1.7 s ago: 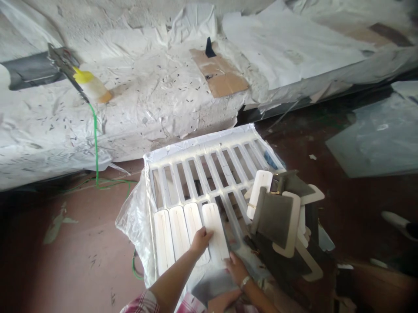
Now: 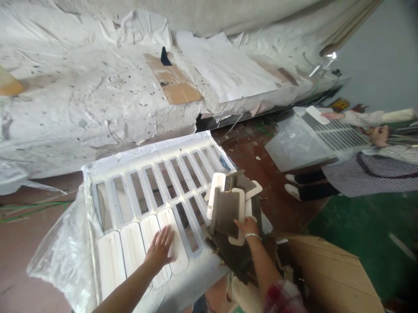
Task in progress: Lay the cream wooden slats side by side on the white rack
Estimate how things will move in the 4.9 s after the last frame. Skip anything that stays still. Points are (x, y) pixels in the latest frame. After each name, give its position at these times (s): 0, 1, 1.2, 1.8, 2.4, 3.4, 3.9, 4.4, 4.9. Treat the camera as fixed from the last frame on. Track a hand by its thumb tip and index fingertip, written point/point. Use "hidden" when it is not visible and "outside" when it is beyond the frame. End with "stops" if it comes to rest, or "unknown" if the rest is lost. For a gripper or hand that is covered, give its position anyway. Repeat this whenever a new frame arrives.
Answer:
cream wooden slat: (240, 216) (208, 245) (207, 219) (200, 212) (199, 215) (188, 229) (188, 229) (186, 217) (186, 217)
left hand: (171, 258)/(173, 232) (202, 270)/(203, 259) (182, 216)/(183, 220) (178, 203)/(178, 206) (178, 204)/(181, 204) (180, 221)/(179, 228) (179, 224)/(175, 228) (183, 241)/(182, 221) (204, 252)/(206, 229)
right hand: (236, 221)/(243, 221) (220, 255)/(225, 231) (208, 237)/(221, 216) (190, 230)/(207, 212) (192, 231)/(208, 216) (194, 229)/(195, 219) (195, 229)/(192, 217) (234, 216)/(244, 204) (246, 241)/(250, 226)

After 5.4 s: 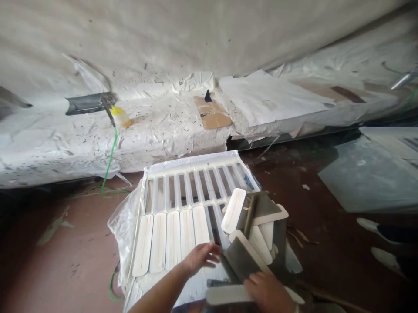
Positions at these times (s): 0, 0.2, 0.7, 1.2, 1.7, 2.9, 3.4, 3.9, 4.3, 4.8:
cream wooden slat: (234, 294) (209, 259) (152, 206) (147, 189) (148, 185) (147, 195) stops
cream wooden slat: (233, 210) (233, 210) (233, 210) (233, 210) (233, 210) (233, 210) (233, 210) (232, 206) (183, 199) (154, 196)
left hand: (212, 244)/(218, 251) (204, 265)/(212, 265) (149, 201)/(154, 202) (135, 188)/(144, 194) (142, 185)/(149, 189) (142, 195)/(143, 198) (147, 199)/(150, 189) (156, 206)/(159, 198) (157, 206)/(152, 188) (149, 197)/(153, 200)
right hand: (253, 288)/(251, 291) (214, 254)/(210, 261) (154, 202)/(160, 204) (144, 183)/(153, 187) (144, 180)/(152, 184) (150, 191)/(154, 193) (189, 193)/(195, 190) (227, 205)/(241, 200) (188, 201)/(179, 189) (163, 190)/(167, 186)

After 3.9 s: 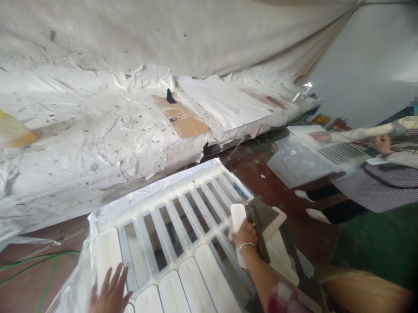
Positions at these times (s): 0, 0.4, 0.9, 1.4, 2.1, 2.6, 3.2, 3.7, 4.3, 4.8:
cream wooden slat: (240, 231) (195, 271) (130, 289) (128, 264) (132, 247) (136, 247) (131, 248) stops
left hand: (132, 286)/(133, 265) outside/(132, 292) (122, 306)/(130, 300) (116, 266)/(128, 263) (129, 259)/(124, 270) (128, 263)/(126, 270) (122, 266)/(123, 271) (122, 267)/(123, 272) (126, 271)/(124, 249) (125, 272)/(125, 249)
right hand: (235, 233)/(247, 220) (205, 270)/(185, 256) (150, 269)/(152, 250) (121, 256)/(131, 252) (131, 245)/(138, 244) (138, 243)/(143, 244) (138, 245)/(142, 250) (138, 248)/(142, 255) (133, 255)/(140, 255) (131, 257)/(135, 256)

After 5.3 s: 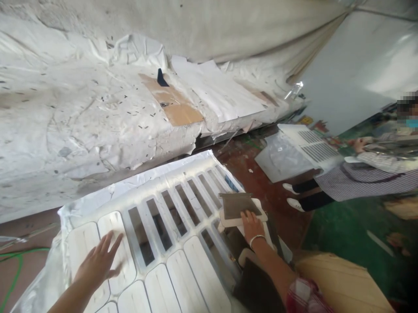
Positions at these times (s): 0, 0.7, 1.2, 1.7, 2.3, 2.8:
cream wooden slat: (243, 221) (189, 211) (154, 224) (156, 238) (148, 232) (144, 231)
left hand: (110, 268)/(120, 237) (143, 265)/(146, 253) (127, 253)/(132, 244) (121, 244)/(123, 228) (132, 235)/(130, 233) (129, 234)/(127, 239)
right hand: (246, 224)/(240, 215) (189, 216)/(194, 224) (147, 227)/(159, 233) (150, 237)/(156, 244) (139, 233)/(143, 234) (142, 231)/(150, 231)

